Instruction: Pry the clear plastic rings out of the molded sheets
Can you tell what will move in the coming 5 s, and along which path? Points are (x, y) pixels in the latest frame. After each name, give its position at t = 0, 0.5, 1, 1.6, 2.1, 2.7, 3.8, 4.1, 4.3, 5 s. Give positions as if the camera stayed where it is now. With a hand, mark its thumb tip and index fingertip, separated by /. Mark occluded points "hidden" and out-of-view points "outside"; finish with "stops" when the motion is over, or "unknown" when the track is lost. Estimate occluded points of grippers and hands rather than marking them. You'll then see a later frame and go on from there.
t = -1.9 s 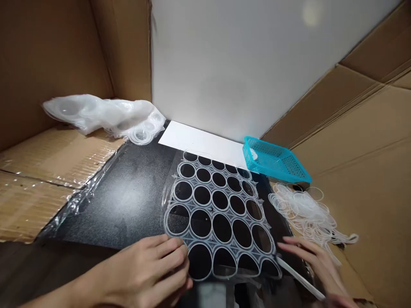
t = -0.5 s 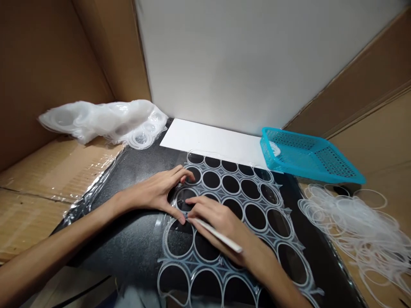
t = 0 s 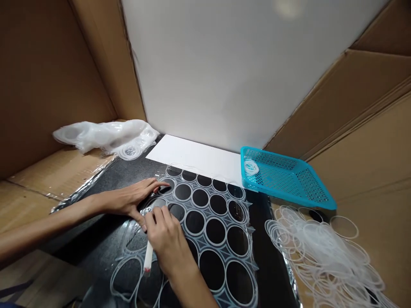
white pen-shaped prying tool: (149, 252) (217, 204) (213, 190) (194, 198) (196, 198) (197, 199) (277, 160) (269, 156) (254, 168) (267, 231)
clear plastic ring: (159, 206) (182, 191) (192, 175) (169, 193) (166, 200) (168, 198) (262, 161) (247, 164) hidden hidden
left hand: (147, 226)/(168, 185) (145, 232)/(171, 184) (145, 233)/(171, 186) (159, 180)/(173, 195) (162, 187)/(163, 197) (157, 173)/(171, 194) (156, 203)/(165, 193) (157, 203)/(163, 194) (157, 201)/(164, 188) (170, 213)/(179, 216)
right hand: (147, 222)/(145, 223) (198, 183)/(200, 180) (199, 173)/(201, 170) (175, 189)/(177, 189) (179, 189)/(180, 189) (180, 188)/(182, 188) (258, 155)/(261, 159) (247, 152)/(251, 161) (227, 159)/(229, 162) (238, 213)/(239, 214)

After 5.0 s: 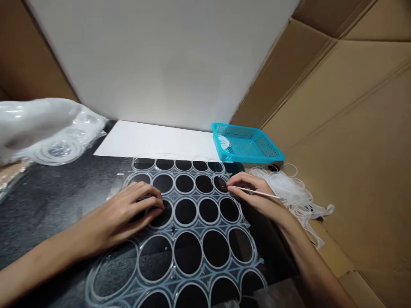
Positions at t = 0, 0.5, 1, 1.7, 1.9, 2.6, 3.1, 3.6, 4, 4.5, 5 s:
white pen-shaped prying tool: (256, 192) (261, 197) (260, 198) (257, 208) (252, 211) (255, 188) (263, 194) (261, 194) (261, 204) (252, 208) (272, 188)
left hand: (155, 215)/(168, 213) (230, 218)/(230, 201) (230, 219)/(229, 203) (231, 220)/(232, 204) (231, 221)/(231, 205) (230, 221)/(230, 205) (231, 220)/(231, 205) (230, 220)/(230, 204) (230, 220)/(230, 206) (230, 220)/(230, 205) (228, 211)/(225, 189)
right hand: (228, 186)/(227, 187) (235, 194)/(234, 194) (234, 193)/(232, 193) (235, 197)/(229, 196) (232, 198)/(227, 198) (235, 181)/(228, 180) (234, 192)/(234, 192) (232, 193)/(232, 194) (234, 196)/(229, 197) (233, 191)/(228, 194) (240, 188)/(243, 189)

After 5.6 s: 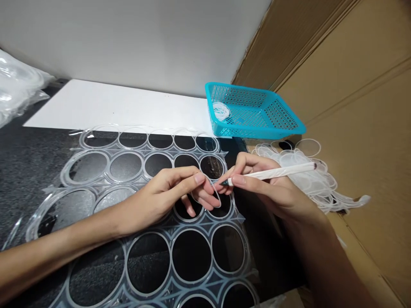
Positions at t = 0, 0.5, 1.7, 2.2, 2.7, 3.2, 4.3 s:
white pen-shaped prying tool: (271, 174) (315, 173) (276, 182) (265, 204) (265, 215) (264, 213) (245, 180)
clear plastic ring: (207, 192) (202, 178) (201, 178) (202, 180) (202, 183) (214, 193) (211, 190)
left hand: (209, 174)/(218, 195) (194, 158)/(218, 173) (185, 146)/(219, 170) (187, 146)/(220, 168) (189, 148)/(222, 173) (187, 145)/(223, 174) (204, 176)/(214, 179)
right hand: (230, 178)/(237, 182) (254, 150)/(259, 167) (256, 144)/(245, 152) (222, 169)/(223, 178) (218, 179)/(222, 183) (220, 180)/(219, 185) (225, 177)/(225, 188)

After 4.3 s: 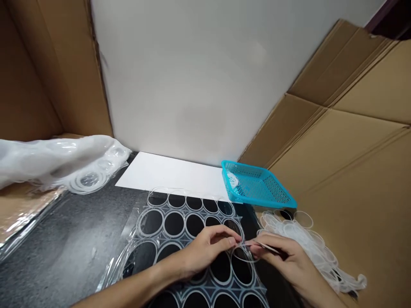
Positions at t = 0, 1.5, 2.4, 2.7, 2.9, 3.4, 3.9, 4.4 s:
white pen-shaped prying tool: (265, 246) (255, 250) (236, 246) (230, 243) (228, 243) (228, 245) (224, 266) (220, 249)
left hand: (242, 241)/(242, 243) (217, 279)/(221, 248) (194, 268)/(199, 246) (193, 269)/(198, 245) (192, 268)/(197, 245) (192, 268)/(197, 244) (193, 268)/(197, 247) (194, 266)/(198, 249)
right hand: (252, 242)/(251, 252) (227, 245)/(227, 245) (206, 243)/(203, 244) (201, 240)/(200, 243) (201, 240)/(200, 242) (201, 241)/(200, 243) (200, 244)/(194, 246) (204, 226)/(194, 222)

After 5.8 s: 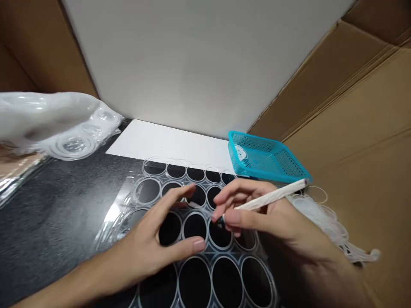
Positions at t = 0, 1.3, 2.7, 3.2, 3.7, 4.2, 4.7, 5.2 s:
white pen-shaped prying tool: (265, 199) (260, 197) (204, 214) (200, 220) (210, 166) (208, 213) (210, 204) (211, 203)
clear plastic ring: (201, 208) (213, 212) hidden hidden hidden hidden hidden hidden
clear plastic ring: (171, 190) (171, 190) (171, 190) (171, 190) (185, 174) (165, 238) (167, 227) (169, 224)
left hand: (197, 233)/(200, 192) (194, 219)/(201, 228) (160, 230)/(172, 213) (161, 231)/(172, 215) (162, 230)/(173, 216) (164, 223)/(172, 198) (160, 206)/(181, 209) (155, 197)/(182, 210)
right hand: (224, 209)/(219, 198) (229, 197)/(232, 198) (175, 207)/(173, 210) (173, 209)/(169, 211) (196, 154)/(193, 159) (173, 229)/(184, 226) (182, 209)/(189, 211) (184, 207)/(190, 210)

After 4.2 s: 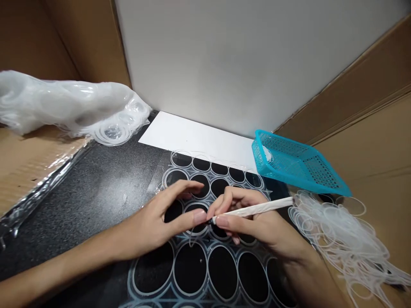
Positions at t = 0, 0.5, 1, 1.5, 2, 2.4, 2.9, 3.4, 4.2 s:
white pen-shaped prying tool: (254, 210) (250, 201) (252, 201) (251, 200) (253, 202) (261, 202) (340, 146) (301, 143) (207, 200)
clear plastic ring: (200, 228) (199, 218) (202, 215) (204, 213) (205, 214) (207, 212) (290, 145) (270, 150) hidden
left hand: (203, 213)/(205, 190) (200, 197)/(215, 203) (194, 187)/(217, 203) (192, 185)/(215, 205) (195, 188)/(214, 210) (200, 196)/(211, 212) (198, 194)/(200, 207) (170, 164)/(172, 170) (157, 220)/(177, 204)
right hand: (218, 220)/(224, 219) (222, 203)/(225, 205) (222, 201)/(226, 204) (222, 199)/(226, 202) (225, 201)/(229, 203) (229, 198)/(233, 200) (299, 138)/(304, 144) (267, 141)/(272, 146) (177, 196)/(177, 199)

